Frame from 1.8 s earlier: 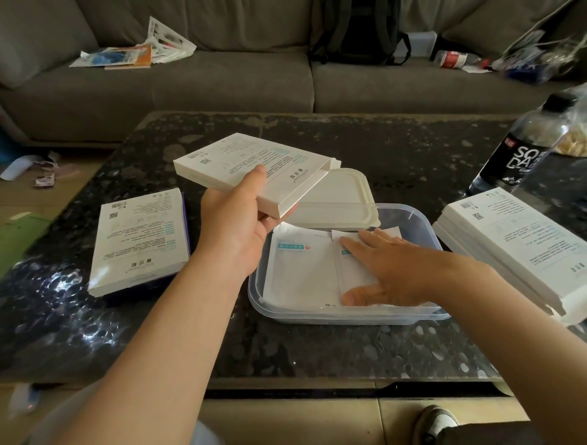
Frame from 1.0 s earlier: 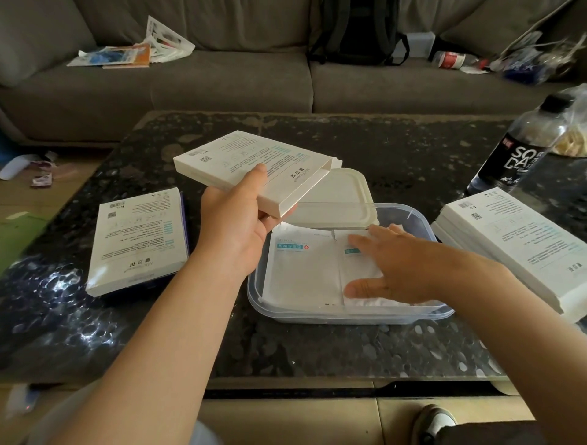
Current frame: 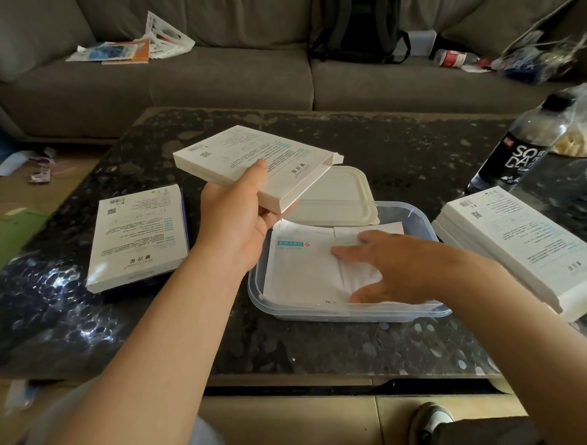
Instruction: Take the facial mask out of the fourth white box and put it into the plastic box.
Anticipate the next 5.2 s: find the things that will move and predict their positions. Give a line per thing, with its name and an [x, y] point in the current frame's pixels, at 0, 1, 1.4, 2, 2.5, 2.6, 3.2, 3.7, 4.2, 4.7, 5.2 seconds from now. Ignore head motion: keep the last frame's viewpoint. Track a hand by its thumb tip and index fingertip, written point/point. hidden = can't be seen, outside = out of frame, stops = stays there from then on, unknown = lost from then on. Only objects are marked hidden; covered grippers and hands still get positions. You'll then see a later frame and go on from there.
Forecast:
white cardboard mask box: [254, 163] [262, 160] [275, 162] [264, 156] [243, 160] [241, 157] [246, 161] [247, 161] [246, 159] [253, 161] [253, 161]
white facial mask packet: hidden hidden hidden [307, 195] [367, 154] [381, 163] [323, 251] [318, 254] [317, 259] [306, 261] [303, 260]
left hand: [267, 165]/[245, 153] [265, 157]/[255, 150] [260, 152]/[265, 152] [257, 153]/[253, 147] [249, 158]/[243, 153] [246, 154]/[235, 150] [239, 153]/[235, 156] [242, 152]/[234, 154] [242, 152]/[237, 155] [247, 155]/[240, 156] [248, 156]/[240, 157]
right hand: [348, 297]/[332, 243] [315, 220]/[308, 208] [318, 208]/[311, 180] [327, 204]/[327, 201] [415, 131]/[417, 132] [430, 127]/[428, 134] [319, 208]/[318, 205] [320, 205]/[320, 205] [307, 275]/[299, 237] [299, 282]/[290, 239] [289, 288]/[277, 239]

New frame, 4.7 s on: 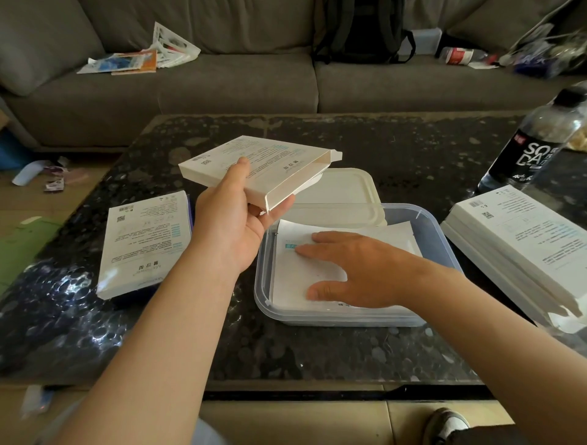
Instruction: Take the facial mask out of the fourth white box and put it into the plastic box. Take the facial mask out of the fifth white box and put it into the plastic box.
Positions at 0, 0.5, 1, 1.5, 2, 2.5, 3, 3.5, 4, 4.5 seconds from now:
white cardboard mask box: [256, 167] [256, 168] [262, 169] [366, 175] [569, 212] [568, 216] [559, 226] [567, 233] [541, 226] [541, 226]
left hand: [251, 161]/[244, 162] [251, 161]/[245, 162] [258, 163]/[255, 162] [353, 170]/[351, 163] [579, 226]/[562, 216] [573, 234]/[543, 225] [561, 238]/[528, 232] [532, 224]/[493, 215] [396, 166]/[373, 161] [151, 213]/[146, 205]
right hand: [305, 287]/[296, 243] [295, 293]/[283, 243] [295, 290]/[284, 244] [503, 146]/[469, 164] outside outside outside outside [456, 145]/[439, 134] [187, 236]/[185, 213]

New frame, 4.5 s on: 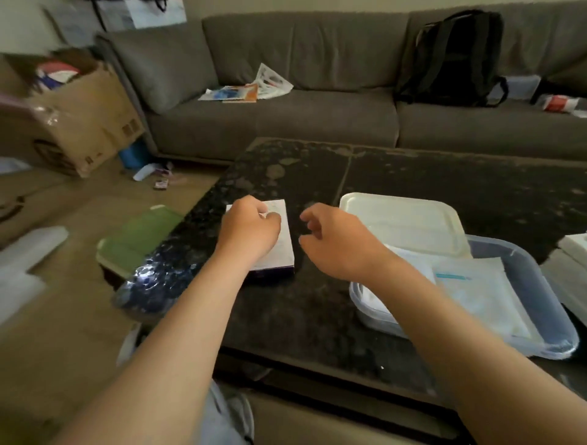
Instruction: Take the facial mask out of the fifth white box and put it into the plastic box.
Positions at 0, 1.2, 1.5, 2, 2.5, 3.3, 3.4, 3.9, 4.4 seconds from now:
white cardboard mask box: [275, 239] [286, 215] [332, 201] [396, 201] [408, 211] [406, 208] [407, 208] [387, 199] [397, 196]
left hand: [271, 212]/[265, 206] [272, 226]/[257, 214] [326, 211]/[321, 198] [399, 217]/[384, 200] [414, 222]/[399, 202] [409, 220]/[396, 199] [412, 220]/[398, 200] [384, 205]/[373, 194] [395, 208]/[384, 195]
right hand: [302, 232]/[299, 215] [319, 216]/[315, 204] [382, 203]/[375, 197] [442, 223]/[426, 200] [438, 234]/[431, 227] [437, 230]/[433, 226] [437, 231]/[434, 229] [443, 238]/[447, 237] [456, 209]/[452, 235]

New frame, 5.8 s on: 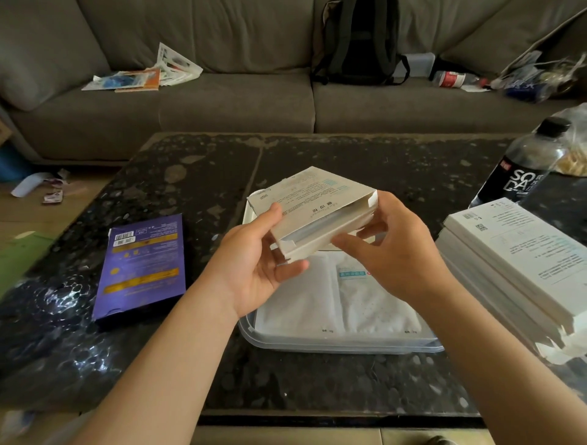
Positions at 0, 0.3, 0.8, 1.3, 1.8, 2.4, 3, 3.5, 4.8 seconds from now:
white cardboard mask box: [312, 207] [310, 207] [304, 203] [311, 206] [302, 198] [278, 191] [280, 194] [282, 196] [286, 207]
left hand: [284, 208]/[300, 207] [283, 208]/[296, 201] [278, 207]/[289, 198] [285, 212]/[293, 199] [286, 210]/[291, 195] [269, 203]/[268, 187] [278, 209]/[279, 193] [273, 201]/[273, 182] [274, 207]/[277, 195]
right hand: [329, 234]/[350, 198] [330, 232]/[348, 201] [359, 197]/[353, 194] [371, 206]/[349, 194] [384, 200]/[375, 196] [297, 242]/[288, 247] [283, 239]/[295, 250] [315, 235]/[305, 209] [318, 236]/[307, 222]

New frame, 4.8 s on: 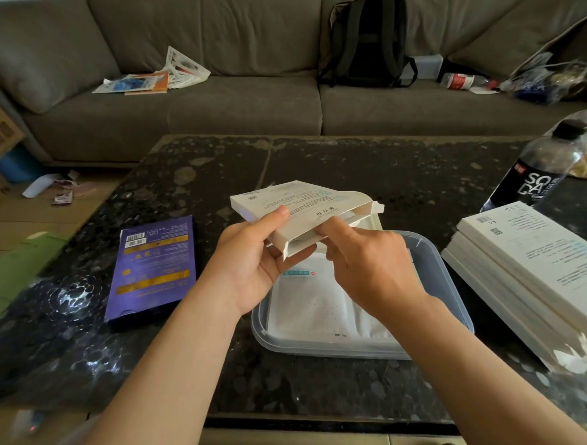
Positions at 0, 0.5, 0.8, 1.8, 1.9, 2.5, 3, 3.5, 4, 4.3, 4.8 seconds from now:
white cardboard mask box: [299, 210] [287, 206] [286, 206] [263, 206] [261, 205] [256, 196] [257, 196] [263, 197] [268, 199] stops
white facial mask packet: hidden [312, 235] [310, 235] [328, 196] [336, 200] [354, 274] [374, 285] [374, 300] [383, 300] [382, 301] [373, 322]
left hand: [287, 209]/[289, 198] [281, 208]/[278, 193] [282, 208]/[278, 190] [274, 211]/[270, 200] [273, 211]/[266, 199] [257, 201]/[246, 185] [257, 201]/[248, 186] [264, 201]/[254, 184] [269, 204]/[258, 187] stops
right hand: [330, 240]/[320, 225] [321, 239]/[328, 232] [319, 239]/[326, 230] [372, 159]/[382, 167] [385, 152]/[394, 165] [356, 210]/[357, 217] [368, 228]/[371, 232] [324, 299]/[336, 256] [342, 331]/[350, 259] [346, 334]/[353, 258] [332, 314]/[346, 264]

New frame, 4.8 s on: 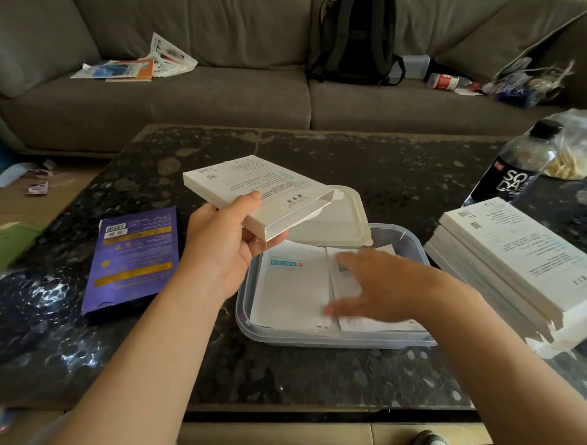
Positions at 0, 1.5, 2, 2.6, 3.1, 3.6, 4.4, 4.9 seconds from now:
white cardboard mask box: [259, 191] [269, 192] [275, 198] [247, 186] [229, 183] [227, 183] [235, 184] [236, 183]
white facial mask packet: hidden hidden hidden [297, 211] [358, 162] [337, 253] [303, 284] [300, 284]
left hand: [258, 195]/[248, 178] [256, 186]/[256, 174] [267, 195]/[270, 184] [243, 188]/[245, 179] [238, 186]/[230, 174] [229, 182]/[219, 175] [236, 183]/[226, 173] [237, 182]/[227, 173]
right hand: [317, 304]/[332, 256] [296, 233]/[288, 196] [308, 234]/[294, 211] [319, 220]/[316, 213] [385, 160]/[381, 164] [351, 210]/[346, 210] [287, 269]/[304, 227] [302, 320]/[295, 252]

